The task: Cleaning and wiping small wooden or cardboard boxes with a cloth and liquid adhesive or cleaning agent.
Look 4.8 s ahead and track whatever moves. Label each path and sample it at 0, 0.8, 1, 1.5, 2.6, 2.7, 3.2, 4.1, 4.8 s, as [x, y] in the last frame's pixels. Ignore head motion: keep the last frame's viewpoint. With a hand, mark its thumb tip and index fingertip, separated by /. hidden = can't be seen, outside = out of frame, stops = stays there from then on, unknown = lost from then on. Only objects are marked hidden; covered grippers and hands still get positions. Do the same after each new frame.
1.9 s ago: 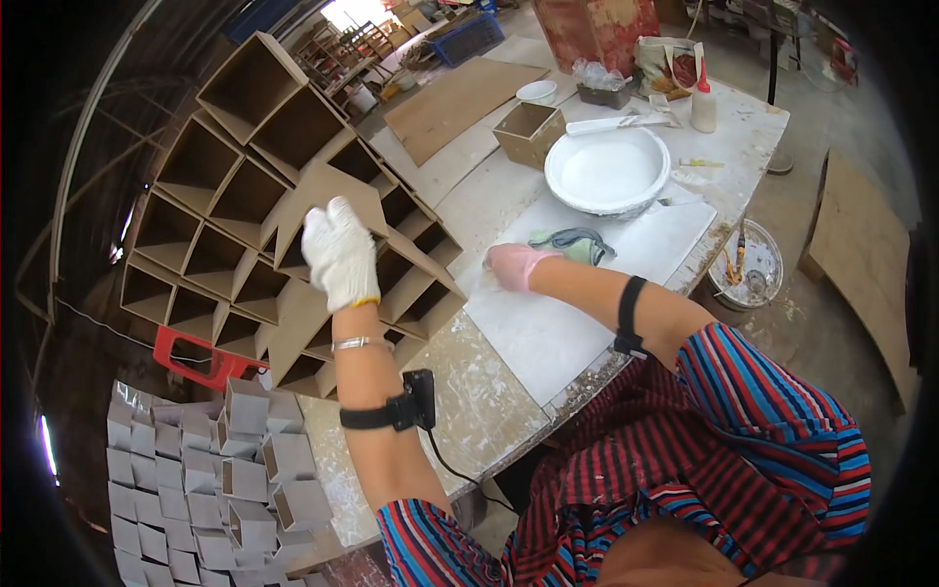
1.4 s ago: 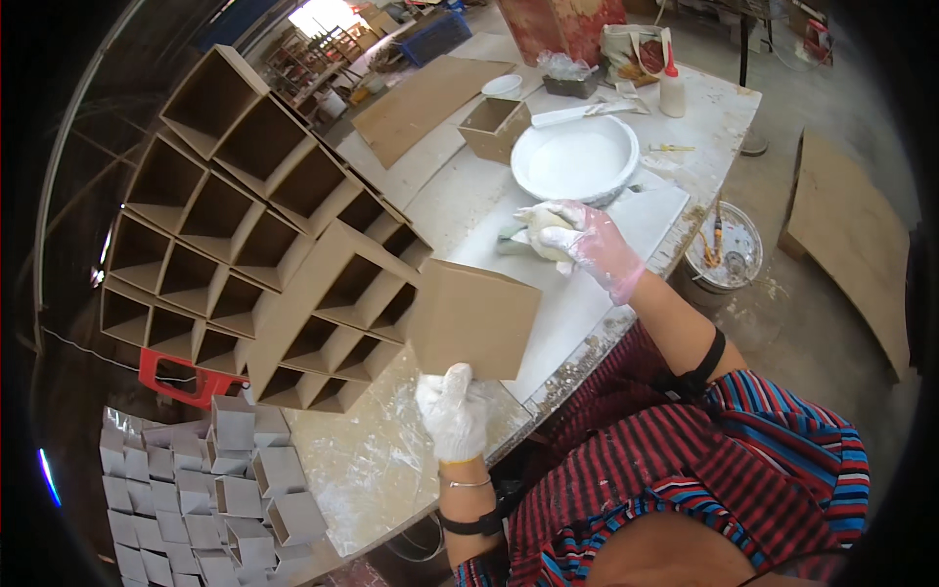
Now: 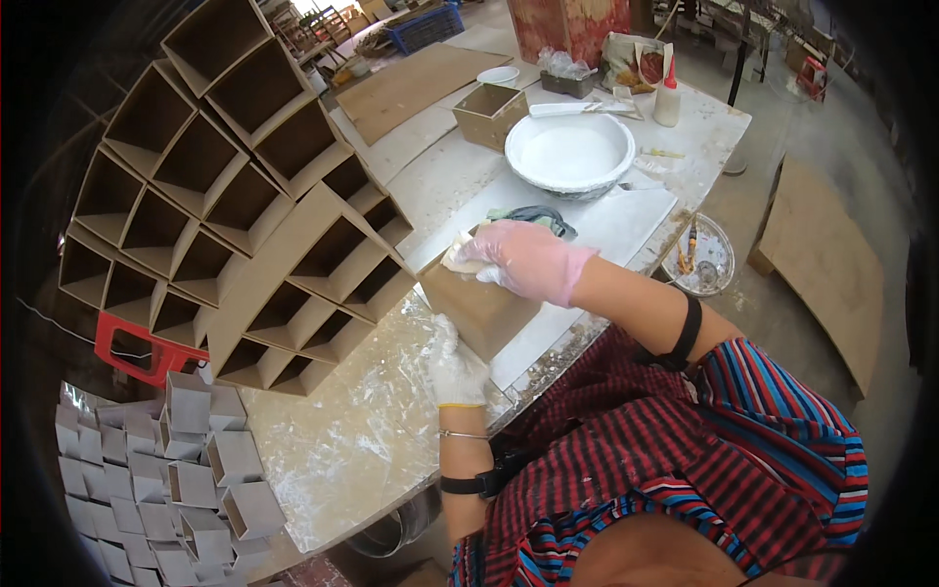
pale yellow sponge: [465, 258] [428, 275] [438, 265] [469, 305] [429, 263] [460, 239] [484, 238] [498, 301] [532, 266]
right hand: [490, 278]/[466, 261] [456, 275]/[441, 267] [461, 263]/[443, 260] [484, 288]/[465, 286] [462, 255]/[425, 258] [483, 230]/[451, 236] [508, 239]/[485, 235] [522, 297]/[506, 294] [568, 274]/[544, 267]

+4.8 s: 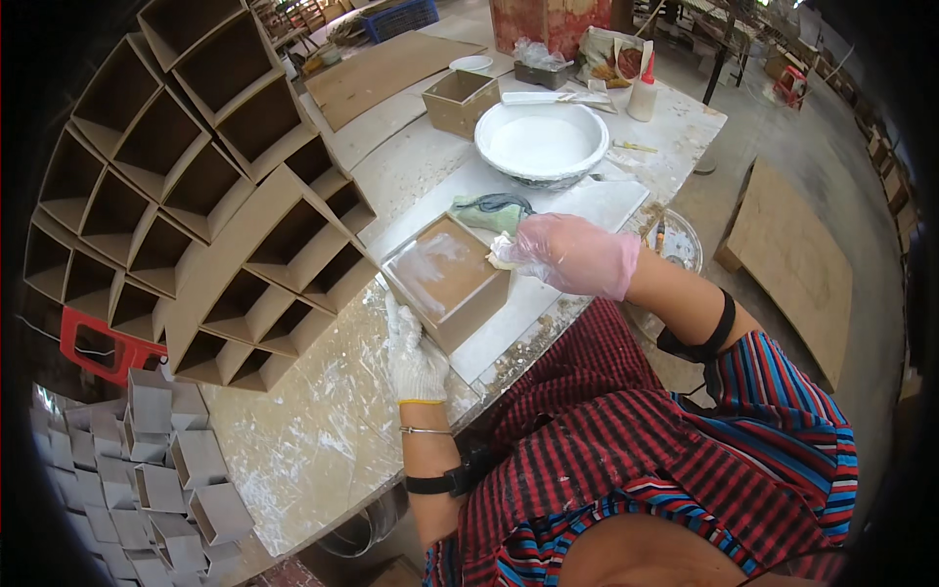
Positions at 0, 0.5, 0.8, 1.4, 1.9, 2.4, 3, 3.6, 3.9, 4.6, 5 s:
pale yellow sponge: [502, 254] [447, 308] [418, 261] [487, 266] hidden hidden [454, 228] [465, 260] [472, 278] [454, 272] [400, 267]
right hand: [539, 263]/[513, 255] [463, 307]/[436, 297] [442, 266]/[418, 259] [511, 250]/[483, 259] [469, 223]/[462, 214] [502, 252]/[485, 240] [480, 220]/[459, 217] [471, 227]/[453, 220] [479, 263]/[452, 265] [474, 263]/[450, 263] [423, 259]/[402, 253]

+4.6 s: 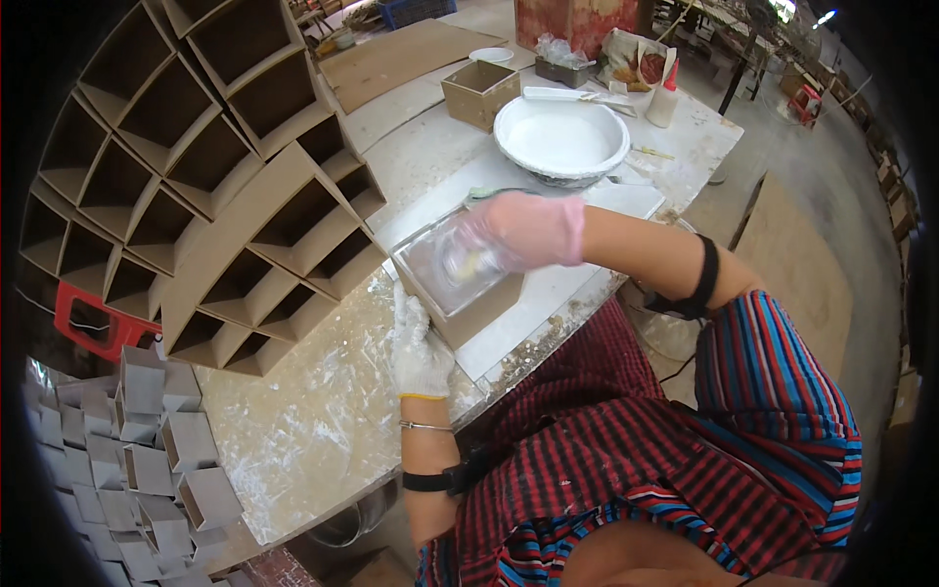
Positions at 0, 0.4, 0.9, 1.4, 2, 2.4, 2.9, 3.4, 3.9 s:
pale yellow sponge: [467, 266] [410, 258] [470, 298] [491, 284] [517, 266] [535, 254] [485, 278] [468, 218] hidden
right hand: [488, 258]/[463, 256] [435, 250]/[413, 243] [495, 271]/[460, 277] [505, 230]/[499, 226] [520, 256]/[514, 252] [558, 245]/[521, 248] [499, 265]/[463, 260] [491, 205]/[470, 201] [476, 215]/[470, 202]

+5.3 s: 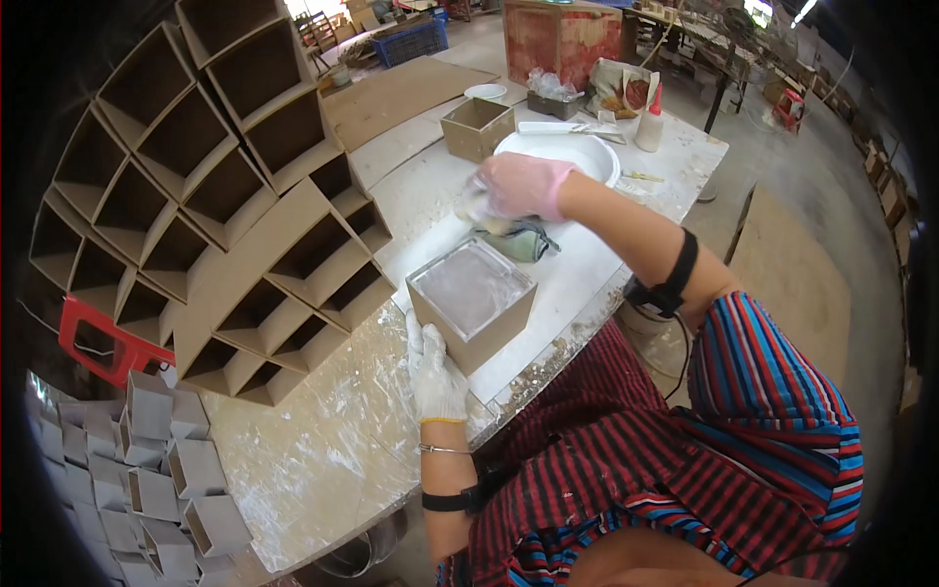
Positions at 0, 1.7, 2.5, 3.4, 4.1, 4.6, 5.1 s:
pale yellow sponge: [481, 214] [445, 243] stops
green and grey cloth: [518, 239] [515, 267] [514, 289] [498, 350] [417, 273] [401, 241] [480, 218]
left hand: [429, 330]/[414, 309] [510, 323]/[474, 282] [491, 344]/[449, 293] [504, 339]/[438, 301] [474, 320]/[429, 299] [472, 313]/[430, 302] [451, 293]/[408, 280]
right hand: [482, 223]/[474, 219] [528, 281]/[510, 255] [530, 309]/[500, 298] [516, 336]/[477, 327] [437, 278]/[412, 273] [414, 246]/[390, 235] [483, 227]/[458, 218]

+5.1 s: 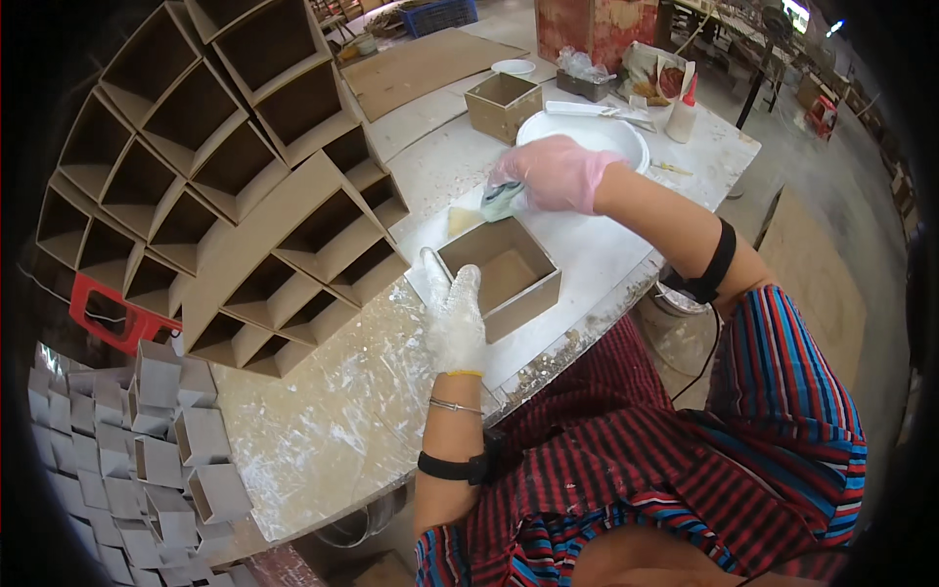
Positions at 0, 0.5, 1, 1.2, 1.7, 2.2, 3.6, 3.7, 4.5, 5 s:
small open brown wooden box: [499, 274] [496, 272] [493, 275] [493, 272] [486, 277] [503, 268] [417, 270] [422, 272] [431, 270] [413, 282]
green and grey cloth: [503, 198] [501, 179] [534, 219] [529, 224] [575, 154] [586, 147] [465, 321] [492, 229] [448, 326] [488, 273]
left hand: [468, 273]/[425, 256] [466, 272]/[424, 254] [463, 274]/[422, 254] [461, 272]/[420, 255] [452, 278]/[413, 260] [467, 266]/[431, 232] [370, 298]/[388, 261] [370, 297]/[392, 259] [381, 304]/[401, 265] [399, 291]/[421, 255]
right hand: [506, 207]/[481, 196] [520, 185]/[495, 172] [552, 227]/[533, 208] [544, 239]/[526, 223] [595, 157]/[579, 142] [598, 152]/[590, 131] [475, 320]/[460, 300] [483, 267]/[473, 242] [474, 308]/[458, 287] [508, 280]/[482, 253]

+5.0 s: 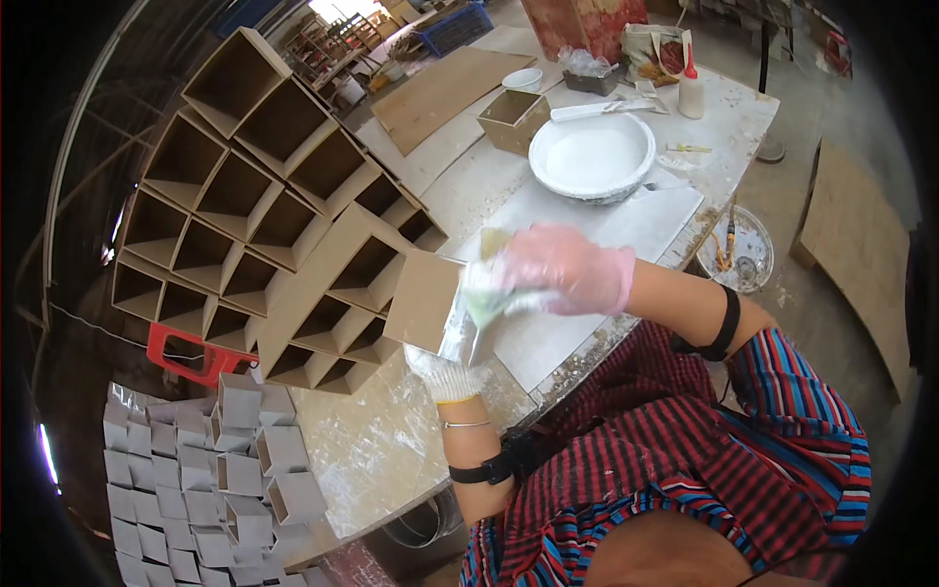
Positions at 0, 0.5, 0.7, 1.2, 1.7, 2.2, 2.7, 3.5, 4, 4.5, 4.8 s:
small open brown wooden box: [443, 307] [473, 313] [489, 319] [488, 328] [496, 331] [478, 321] [464, 322] [494, 337] [496, 334] stops
green and grey cloth: [491, 296] [475, 335] [450, 262] [447, 345] [436, 279] [471, 403] [491, 398] [461, 253] [466, 264] [429, 291] [437, 362]
left hand: [431, 316]/[449, 282] [486, 327]/[471, 294] [487, 326]/[465, 297] [452, 320]/[465, 295] [476, 330]/[473, 307] [456, 326]/[452, 305] [458, 315]/[457, 291] [431, 330]/[459, 304] [455, 336]/[473, 309] [490, 341]/[475, 311] [466, 333]/[472, 316]
right hand: [512, 299]/[481, 281] [492, 325]/[463, 320] [469, 302]/[440, 282] [470, 342]/[447, 340] [451, 289]/[418, 261] [499, 401]/[472, 398] [510, 389]/[477, 380] [477, 269]/[449, 243] [480, 292]/[446, 265] [450, 311]/[423, 298] [465, 368]/[438, 366]

